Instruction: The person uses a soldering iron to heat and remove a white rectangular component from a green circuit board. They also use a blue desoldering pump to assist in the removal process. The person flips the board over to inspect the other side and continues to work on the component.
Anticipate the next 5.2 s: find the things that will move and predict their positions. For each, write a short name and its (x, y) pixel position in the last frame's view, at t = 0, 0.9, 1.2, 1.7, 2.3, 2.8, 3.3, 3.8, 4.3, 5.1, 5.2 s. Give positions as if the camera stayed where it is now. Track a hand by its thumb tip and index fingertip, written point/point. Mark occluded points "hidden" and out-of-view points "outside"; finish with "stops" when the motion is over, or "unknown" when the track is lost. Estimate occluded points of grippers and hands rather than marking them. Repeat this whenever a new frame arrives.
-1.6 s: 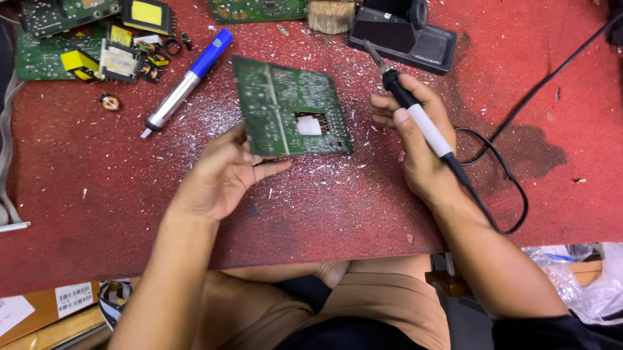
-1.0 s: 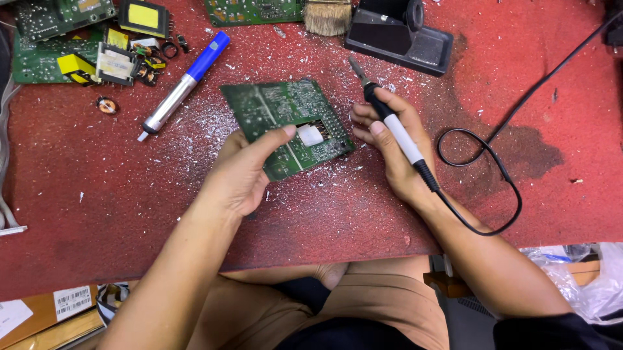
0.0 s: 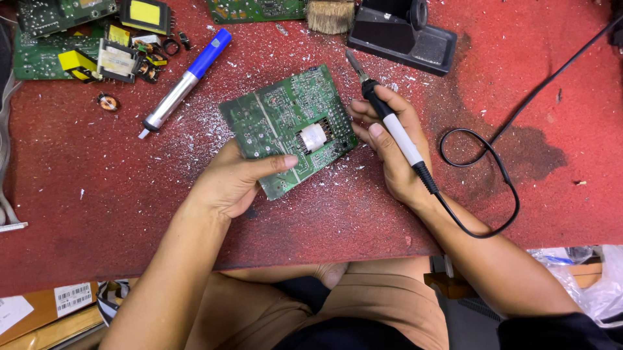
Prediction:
green circuit board with white component: (287, 130) (256, 103) (261, 105) (264, 105) (265, 105) (265, 105) (266, 106) (264, 106) (267, 108) (271, 102) (274, 101)
black and white soldering iron: (391, 122) (421, 118) (429, 116) (415, 130) (411, 129) (410, 129) (409, 134) (398, 146) (430, 119) (416, 98) (418, 98)
left hand: (300, 164)/(294, 133) (202, 92)/(233, 90) (223, 124)/(234, 109) (263, 111)/(252, 107) (264, 112)/(255, 111) (262, 112)/(254, 109) (261, 114)/(252, 110) (262, 116)/(253, 110) (268, 119)/(253, 116) (269, 114)/(257, 119) (271, 114)/(257, 120)
right hand: (372, 125)/(378, 91) (419, 108)/(396, 96) (427, 106)/(405, 95) (393, 120)/(391, 109) (392, 119)/(389, 111) (390, 119)/(387, 112) (385, 134)/(387, 117) (372, 144)/(375, 128) (418, 100)/(408, 102) (406, 94)/(395, 86) (406, 94)/(395, 86)

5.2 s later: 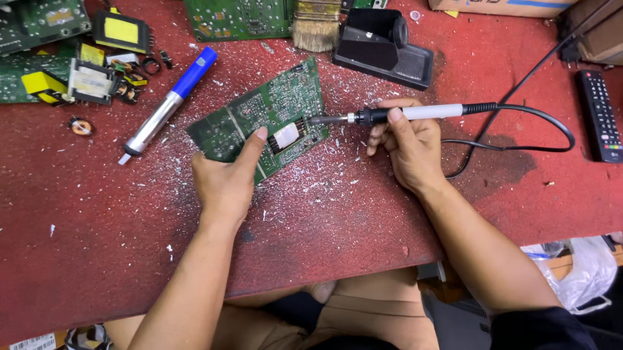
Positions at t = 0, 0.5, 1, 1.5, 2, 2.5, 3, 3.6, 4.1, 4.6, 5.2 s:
green circuit board with white component: (263, 121) (259, 121) (261, 121) (269, 127) (272, 128) (271, 126) (268, 126) (250, 120) stops
black and white soldering iron: (403, 114) (401, 113) (402, 120) (411, 138) (412, 145) (410, 147) (405, 153) (376, 177) (366, 175) (363, 174) (360, 174)
left hand: (260, 134)/(245, 140) (258, 138)/(245, 144) (255, 142)/(242, 148) (266, 142)/(254, 151) (269, 143)/(261, 159) (266, 140)/(259, 156) (267, 141)/(255, 150) (244, 130)/(239, 140) (242, 131)/(244, 144) stops
right hand: (392, 110)/(381, 103) (391, 110)/(379, 103) (385, 117)/(379, 109) (380, 136)/(385, 125) (378, 143)/(382, 131) (377, 145)/(382, 132) (369, 150)/(376, 136) (345, 167)/(350, 156) (341, 166)/(343, 154) (339, 164)/(339, 152) (336, 165)/(338, 152)

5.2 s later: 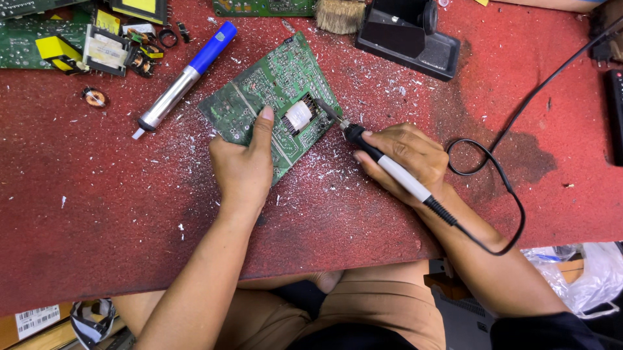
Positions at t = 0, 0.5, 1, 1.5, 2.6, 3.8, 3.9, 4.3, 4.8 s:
green circuit board with white component: (273, 103) (275, 104) (276, 105) (276, 105) (279, 121) (278, 135) stops
black and white soldering iron: (385, 162) (378, 165) (383, 163) (374, 169) (408, 178) (404, 165) (405, 164) (415, 134) (412, 123)
blue and silver desoldering pump: (185, 80) (185, 80) (185, 80) (185, 80) (185, 80) (185, 80) (186, 80) (159, 38) (232, 61)
left hand: (266, 107)/(268, 121) (271, 117)/(271, 133) (276, 118)/(276, 133) (274, 118)/(276, 129) (266, 121)/(270, 126) (197, 92)/(164, 94) (196, 85)/(164, 72) (162, 45)/(145, 29) (195, 37)/(241, 24)
right hand: (361, 151)/(364, 137) (354, 154)/(359, 140) (358, 153)/(365, 138) (349, 157)/(355, 147) (377, 164)/(379, 152) (371, 153)/(370, 144) (371, 153)/(370, 143) (373, 133)/(373, 125) (369, 117)/(373, 120)

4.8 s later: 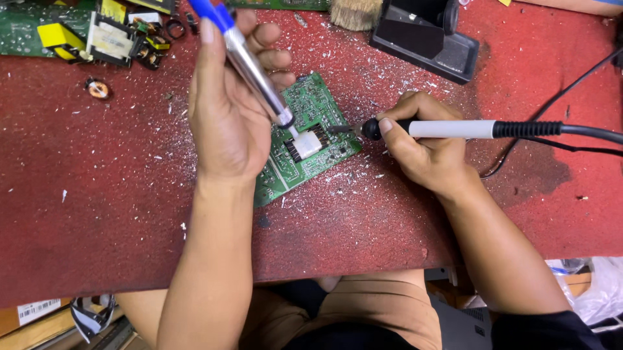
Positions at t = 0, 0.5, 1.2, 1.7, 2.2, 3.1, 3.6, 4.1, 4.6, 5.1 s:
black and white soldering iron: (428, 129) (430, 131) (427, 132) (437, 117) (487, 105) (448, 106) (449, 107) (441, 107) (438, 104) (572, 68)
blue and silver desoldering pump: (243, 58) (258, 61) (240, 79) (268, 77) (340, 64) (168, 30) (152, 89) (214, 85) (250, 81) (179, 58)
left hand: (206, 33)/(255, 18) (235, 46)/(255, 8) (202, 51)/(266, 92) (235, 50)/(288, 88) (365, 88)/(361, 86) (166, 47)/outside (103, 67)/(182, 94) (168, 65)/(230, 56) (206, 65)/(265, 66) (193, 42)/(180, 27)
right hand: (384, 121)/(387, 124) (389, 119)/(390, 122) (393, 120)/(393, 123) (403, 111)/(403, 112) (454, 91)/(452, 97) (407, 103)/(414, 99) (406, 106)/(414, 104) (404, 103)/(411, 105) (408, 99)/(413, 100) (570, 43)/(558, 56)

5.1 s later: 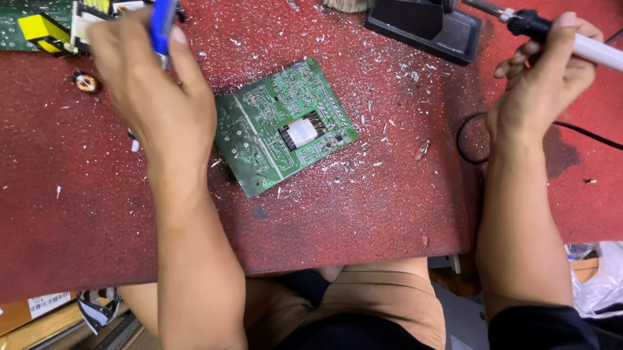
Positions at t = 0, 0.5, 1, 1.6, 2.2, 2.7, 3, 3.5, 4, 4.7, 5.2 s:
green circuit board with white component: (281, 125) (281, 125) (303, 104) (329, 92) (267, 96) (261, 97) (264, 97) (258, 96) (262, 95) (267, 95) (290, 92)
black and white soldering iron: (574, 45) (510, 2) (515, 0) stops
blue and silver desoldering pump: (159, 49) (171, 91) stops
left hand: (171, 31)/(157, 16) (306, 97)/(256, 45) (312, 98)/(274, 34) (306, 75)/(302, 15) (284, 123)/outside (251, 126)/outside (257, 126)/outside (245, 123)/outside (245, 132)/outside (261, 125)/outside (261, 51)/(275, 58)
right hand: (573, 18)/(561, 32) outside/(481, 4) (363, 169)/(353, 143) (340, 131)/(352, 83) (286, 144)/(288, 94) (274, 149)/(294, 95) (275, 153)/(293, 87) (275, 145)/(286, 81) (276, 147)/(285, 82) (283, 137)/(287, 93) (333, 124)/(322, 79)

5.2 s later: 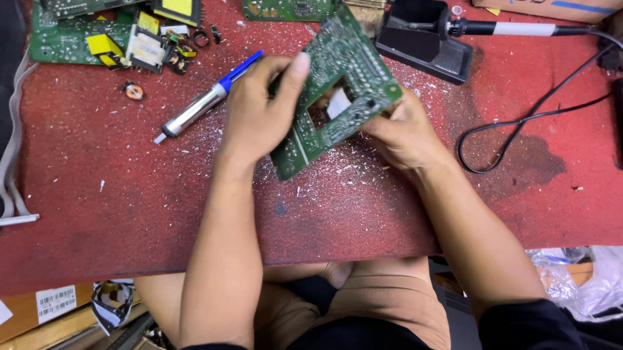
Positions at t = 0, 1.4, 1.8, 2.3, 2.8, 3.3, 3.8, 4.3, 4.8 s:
green circuit board with white component: (321, 95) (331, 92) (333, 92) (333, 93) (335, 85) (337, 86) (314, 101) (325, 112) (327, 115)
black and white soldering iron: (499, 28) (499, 28) (499, 28) (499, 28) (499, 28) (499, 28) (499, 28) (501, 25) (570, 27)
left hand: (300, 62)/(302, 72) (353, 144)/(311, 38) (347, 134)/(318, 45) (348, 132)/(326, 50) (353, 131)/(315, 38) (354, 127)/(313, 42) (340, 151)/(315, 50) (353, 172)/(335, 61) (350, 168)/(325, 65)
right hand: (353, 124)/(343, 88) (351, 117)/(346, 97) (352, 119)/(344, 101) (352, 117)/(345, 99) (353, 113)/(357, 84) (358, 116)/(345, 95) (406, 90)/(405, 70) (487, 24)/(491, 44) (582, 22)/(575, 25)

